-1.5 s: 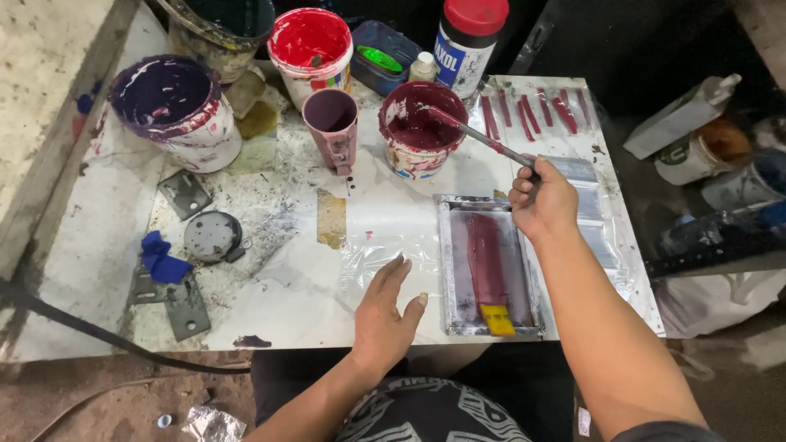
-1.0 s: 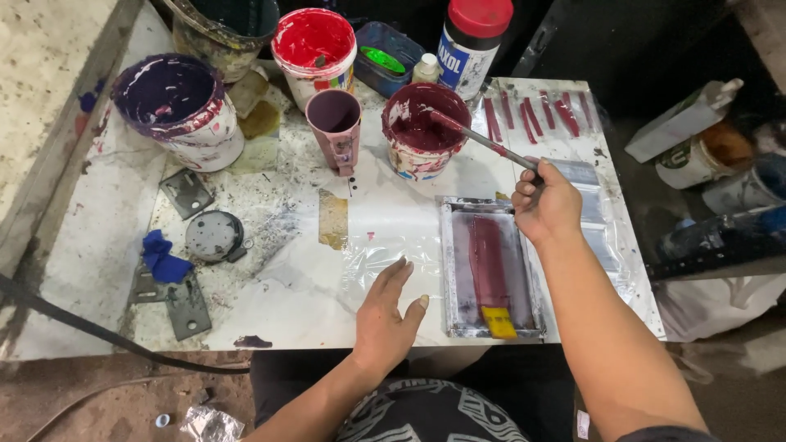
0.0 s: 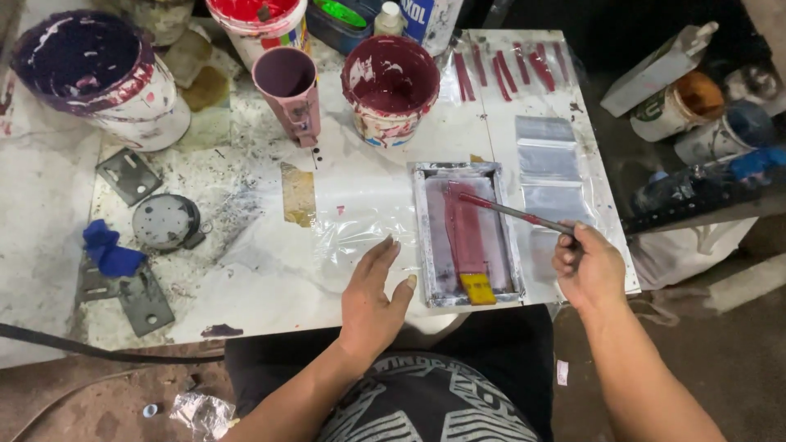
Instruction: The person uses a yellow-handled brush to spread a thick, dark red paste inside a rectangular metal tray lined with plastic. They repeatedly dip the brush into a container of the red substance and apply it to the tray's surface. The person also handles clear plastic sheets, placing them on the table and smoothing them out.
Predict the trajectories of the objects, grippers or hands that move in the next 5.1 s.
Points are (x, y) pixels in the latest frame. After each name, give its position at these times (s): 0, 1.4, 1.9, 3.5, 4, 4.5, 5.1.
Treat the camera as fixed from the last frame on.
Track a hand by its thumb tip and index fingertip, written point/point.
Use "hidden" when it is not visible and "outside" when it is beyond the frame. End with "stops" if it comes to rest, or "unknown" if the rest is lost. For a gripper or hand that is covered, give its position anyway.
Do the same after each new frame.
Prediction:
long metal spatula: (516, 214) (531, 214) (466, 101) (426, 91) stops
small yellow squeegee: (476, 289) (476, 289) (476, 289) (476, 289) (475, 285) (471, 275) (476, 248)
left hand: (410, 279)/(397, 246) (401, 283)/(388, 249) (384, 280)/(371, 248) unknown
right hand: (577, 225)/(564, 224) (592, 230)/(580, 228) (531, 110)/(521, 106) (507, 298)/(505, 283) (478, 304)/(481, 283) (479, 281)/(475, 268) (482, 248)/(481, 242)

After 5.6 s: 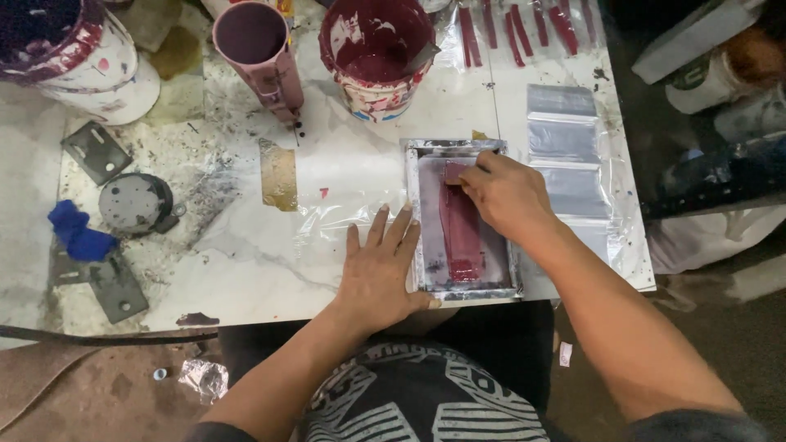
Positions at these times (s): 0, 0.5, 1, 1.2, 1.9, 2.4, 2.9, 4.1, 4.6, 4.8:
small yellow squeegee: (459, 179) (458, 183) (458, 185) (458, 186) (464, 215) (473, 195) (462, 226) (473, 251) (467, 174) (462, 185)
right hand: (465, 185)/(466, 182) (463, 190)/(469, 194) (460, 194)/(471, 198) (459, 194)/(468, 197) (470, 220)/(471, 221) (480, 201)/(480, 196) (473, 234)/(472, 232) (482, 260)/(483, 261) (474, 181)/(475, 175) (465, 191)/(470, 189)

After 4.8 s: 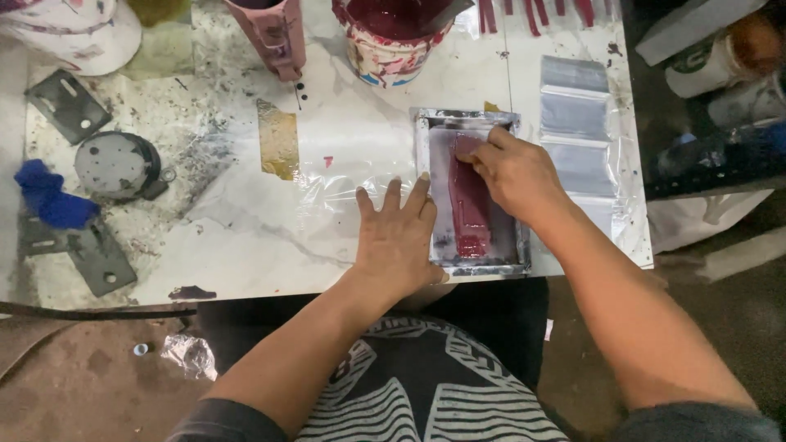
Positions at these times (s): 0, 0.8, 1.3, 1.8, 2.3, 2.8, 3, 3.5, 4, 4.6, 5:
small yellow squeegee: (469, 157) (476, 155) (468, 182) (474, 224) (485, 202) (471, 151) (469, 177) (475, 224) (480, 172) (470, 211) (476, 216)
right hand: (475, 163)/(479, 162) (481, 160)/(483, 152) (475, 185)/(474, 183) (484, 236)/(483, 234) (486, 209)/(488, 201) (475, 157)/(473, 153) (477, 182)/(474, 181) (486, 239)/(483, 239) (485, 179)/(485, 171) (481, 220)/(478, 215) (490, 227)/(486, 219)

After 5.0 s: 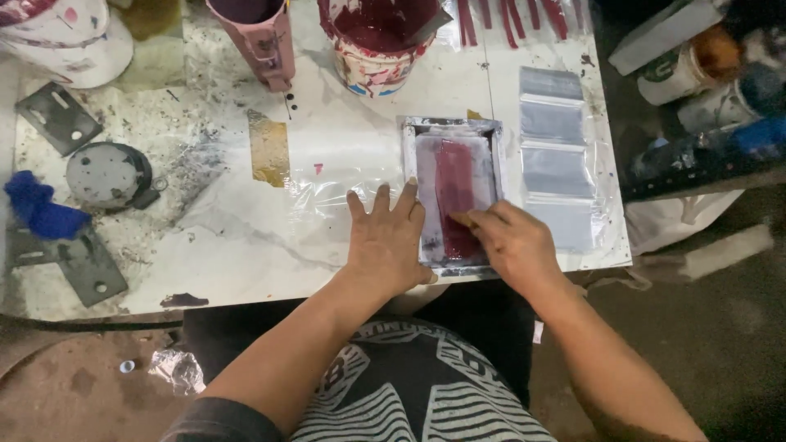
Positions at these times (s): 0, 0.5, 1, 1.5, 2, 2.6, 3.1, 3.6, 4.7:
small yellow squeegee: (462, 217) (464, 259) (462, 228) (466, 245) (466, 254) stops
left hand: (428, 275)/(416, 207) (429, 275)/(416, 205) (429, 273)/(417, 205) (430, 275)/(417, 206) (428, 275)/(417, 206) (420, 228)/(414, 207) (424, 205)/(404, 201) stops
right hand: (475, 227)/(471, 220) (480, 262)/(478, 256) (467, 229)/(471, 224) (475, 264)/(481, 246) (469, 276)/(469, 253) (517, 261)/(522, 253) (517, 258)/(519, 250) (512, 260)/(516, 250) (533, 230)/(525, 219)

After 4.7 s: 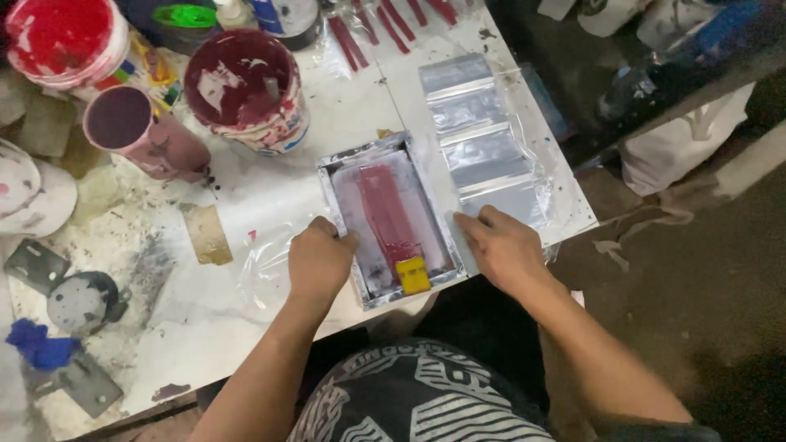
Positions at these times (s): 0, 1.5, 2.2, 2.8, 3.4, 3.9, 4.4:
right hand: (468, 231)/(459, 221) (465, 181)/(455, 167) (462, 190)/(448, 187) (470, 209)/(444, 207) (469, 214)/(445, 210) (476, 216)/(456, 212) (475, 234)/(449, 233)

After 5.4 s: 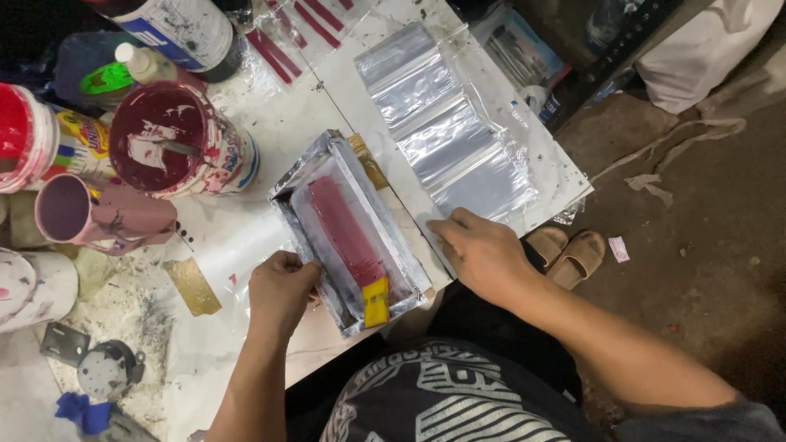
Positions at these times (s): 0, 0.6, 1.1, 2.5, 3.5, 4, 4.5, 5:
small yellow squeegee: (376, 302) (377, 299) (377, 300) (289, 366) (302, 348) (303, 345) (311, 344) (320, 341)
rectangular metal screen frame: (350, 233) (351, 232) (351, 233) (272, 288) (287, 278) (288, 274) (294, 275) (305, 273)
left hand: (313, 271)/(308, 270) (313, 271)/(308, 270) (311, 272)/(306, 271) (233, 336)/(230, 330) (243, 319)/(242, 314) (247, 315)/(245, 310) (255, 310)/(251, 307) (263, 310)/(259, 311)
right hand: (442, 240)/(428, 228) (430, 247)/(417, 243) (436, 242)/(422, 237) (430, 235)/(409, 232) (430, 249)/(410, 241) (423, 257)/(405, 247) (411, 274)/(398, 256) (386, 325)/(384, 301)

